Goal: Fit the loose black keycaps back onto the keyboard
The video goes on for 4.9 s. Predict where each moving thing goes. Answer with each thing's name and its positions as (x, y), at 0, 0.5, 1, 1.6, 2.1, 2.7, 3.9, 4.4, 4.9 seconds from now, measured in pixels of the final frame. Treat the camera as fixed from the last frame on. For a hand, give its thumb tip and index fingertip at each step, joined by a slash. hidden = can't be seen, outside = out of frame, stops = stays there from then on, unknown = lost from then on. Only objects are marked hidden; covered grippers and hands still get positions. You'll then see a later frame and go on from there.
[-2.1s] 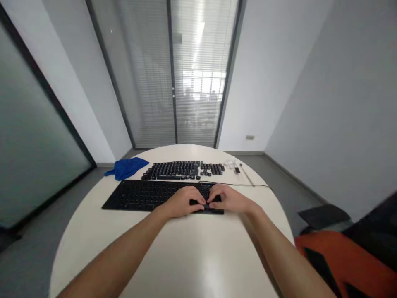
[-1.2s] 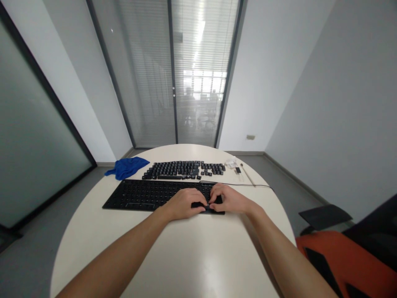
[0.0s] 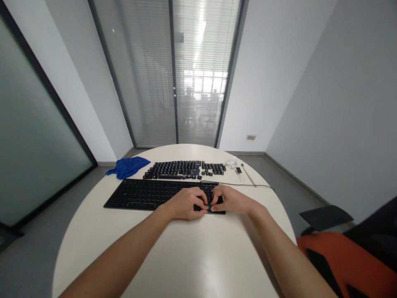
small black keycap: (222, 172) (222, 172) (222, 172) (222, 174) (224, 177) (211, 182) (217, 189) (217, 197) (217, 199)
left hand: (205, 211)/(207, 213) (205, 209)/(209, 208) (205, 201)/(209, 196) (204, 201)/(209, 195) (204, 201)/(209, 195) (203, 194)/(206, 189) (205, 200)/(207, 197) stops
right hand: (211, 210)/(212, 210) (211, 206)/(214, 207) (223, 181)/(224, 170) (223, 179)/(222, 168) (226, 180)/(222, 176) (212, 185)/(210, 182) (218, 193)/(214, 190) (221, 200)/(216, 198) (220, 203)/(218, 201)

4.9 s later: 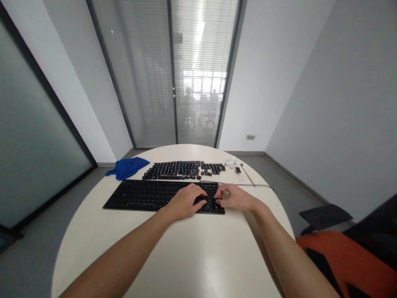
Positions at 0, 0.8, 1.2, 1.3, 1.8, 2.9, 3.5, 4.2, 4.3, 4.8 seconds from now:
small black keycap: (218, 172) (218, 172) (218, 172) (218, 172) (218, 172) (217, 172) (218, 174) (221, 178) (221, 178) (207, 188)
left hand: (205, 202)/(208, 197) (207, 208)/(213, 200) (208, 212)/(214, 204) (208, 212)/(214, 204) (209, 209)/(214, 204) (208, 206)/(211, 199) (208, 206)/(211, 198) (208, 206)/(211, 198) (207, 204)/(210, 197) (203, 194)/(205, 186)
right hand: (219, 203)/(217, 202) (217, 200)/(215, 203) (217, 201)/(218, 202) (217, 201)/(218, 202) (219, 203)/(219, 203) (220, 181)/(217, 169) (221, 181)/(218, 172) (223, 179)/(219, 177) (223, 178)/(219, 176) (210, 188)/(208, 184)

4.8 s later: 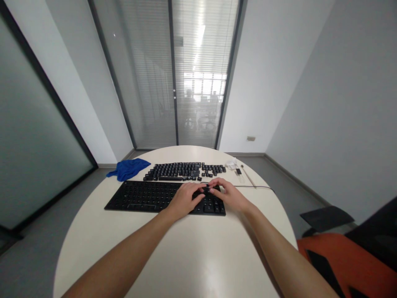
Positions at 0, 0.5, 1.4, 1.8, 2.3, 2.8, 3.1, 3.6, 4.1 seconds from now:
small black keycap: (208, 189) (207, 193) (211, 200) (211, 201) (211, 201) (211, 202) stops
left hand: (204, 195)/(206, 187) (205, 198)/(205, 194) (202, 197)/(205, 197) (202, 197)/(206, 197) (202, 197)/(205, 197) (205, 203)/(211, 201) (206, 207)/(211, 205) (208, 212)/(209, 209) (208, 210)/(212, 205)
right hand: (211, 190)/(209, 185) (209, 195)/(208, 193) (214, 202)/(214, 204) (213, 202)/(213, 204) (212, 203)/(213, 205) (213, 197)/(211, 188) (213, 201)/(209, 184) (213, 203)/(209, 183) (218, 179)/(215, 173)

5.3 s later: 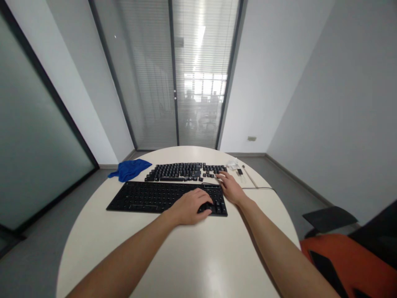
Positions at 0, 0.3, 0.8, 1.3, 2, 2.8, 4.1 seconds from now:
small black keycap: (217, 176) (220, 180) (214, 182) (207, 192) (208, 197) (208, 202) (208, 204)
left hand: (210, 211)/(214, 206) (209, 208)/(213, 204) (203, 195)/(208, 186) (205, 195)/(207, 193) (205, 197)/(207, 196) (206, 201)/(206, 200) (206, 206)/(206, 209)
right hand: (221, 182)/(215, 176) (222, 182)/(218, 179) (215, 183)/(214, 179) (208, 194)/(208, 192) (210, 198)/(209, 197) (209, 204)/(208, 203) (209, 202)/(208, 183)

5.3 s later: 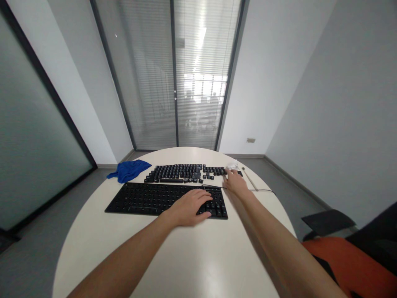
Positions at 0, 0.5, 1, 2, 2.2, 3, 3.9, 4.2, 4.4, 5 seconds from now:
long black keycap: (225, 172) (227, 175) (231, 182) (223, 195) (223, 196) (221, 196) (223, 198) (224, 199) stops
left hand: (210, 215)/(215, 201) (209, 215)/(214, 201) (210, 214)/(215, 202) (210, 214)/(215, 201) (210, 214)/(215, 201) (210, 215)/(215, 201) (219, 220)/(225, 204) stops
right hand: (227, 178)/(226, 170) (228, 178)/(227, 177) (232, 183)/(232, 178) (223, 198)/(224, 197) (222, 200)/(223, 198) (220, 199)/(223, 197) (218, 197)/(224, 198) (221, 196)/(222, 199) (221, 197)/(223, 199) (221, 199)/(226, 199)

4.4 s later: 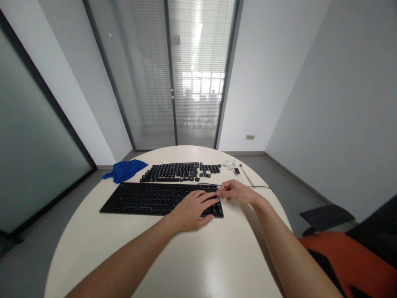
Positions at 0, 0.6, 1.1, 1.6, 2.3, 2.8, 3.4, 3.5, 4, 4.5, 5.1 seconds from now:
small black keycap: (219, 171) (219, 171) (219, 171) (219, 171) (220, 173) (218, 178) (208, 187) (207, 189) (211, 193) stops
left hand: (213, 217)/(221, 202) (213, 218)/(219, 203) (213, 218)/(219, 202) (212, 216)/(217, 199) (213, 215)/(217, 200) (203, 199)/(204, 192) (202, 199)/(204, 192) (202, 199)/(204, 192) (202, 199)/(204, 192) (202, 199)/(204, 192) (205, 203)/(209, 195)
right hand: (216, 195)/(218, 196) (216, 197)/(222, 196) (217, 185)/(218, 187) (220, 179)/(220, 168) (222, 177)/(220, 172) (219, 178)/(218, 177) (211, 189)/(207, 189) (210, 190)/(207, 190) (214, 195)/(211, 193) (215, 200)/(211, 199) (214, 194)/(209, 191)

